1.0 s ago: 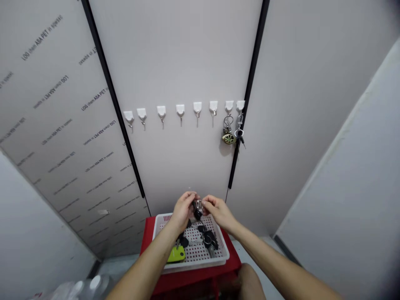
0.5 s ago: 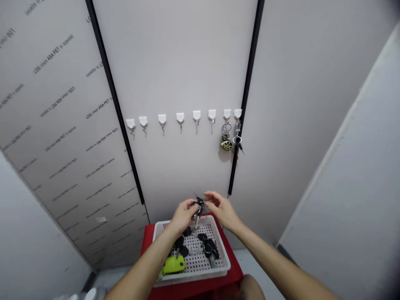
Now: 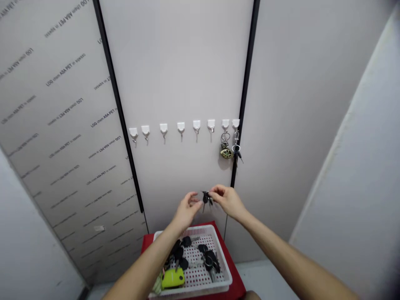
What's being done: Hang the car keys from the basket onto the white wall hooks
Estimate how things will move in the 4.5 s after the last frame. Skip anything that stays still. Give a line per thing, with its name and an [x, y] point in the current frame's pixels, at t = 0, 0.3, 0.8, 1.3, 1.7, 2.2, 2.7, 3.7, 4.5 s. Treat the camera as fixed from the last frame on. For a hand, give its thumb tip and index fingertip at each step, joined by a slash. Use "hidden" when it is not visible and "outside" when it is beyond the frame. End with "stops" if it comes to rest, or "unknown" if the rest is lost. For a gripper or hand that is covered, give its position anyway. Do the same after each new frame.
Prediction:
bunch of black-headed keys: [207, 199] [210, 159] [213, 135] [210, 143] stops
bunch of black and silver keys: [209, 260] [209, 260] [209, 260] [209, 260] [206, 258] [202, 245] [195, 234] [198, 201] [191, 206]
left hand: [202, 204]/[200, 196] [210, 170]/[208, 158] [214, 147]/[213, 135] [204, 193]/[207, 185] [199, 260]/[203, 251] [199, 250]/[200, 256] [199, 218]/[199, 222] [195, 207]/[196, 204] [192, 194]/[192, 196]
right hand: [209, 196]/[209, 200] [213, 151]/[212, 154] [217, 128]/[214, 129] [217, 159]/[213, 156] [211, 267]/[207, 256] [204, 232]/[205, 241] [202, 225]/[197, 229] [207, 191]/[205, 197] [193, 200]/[196, 198]

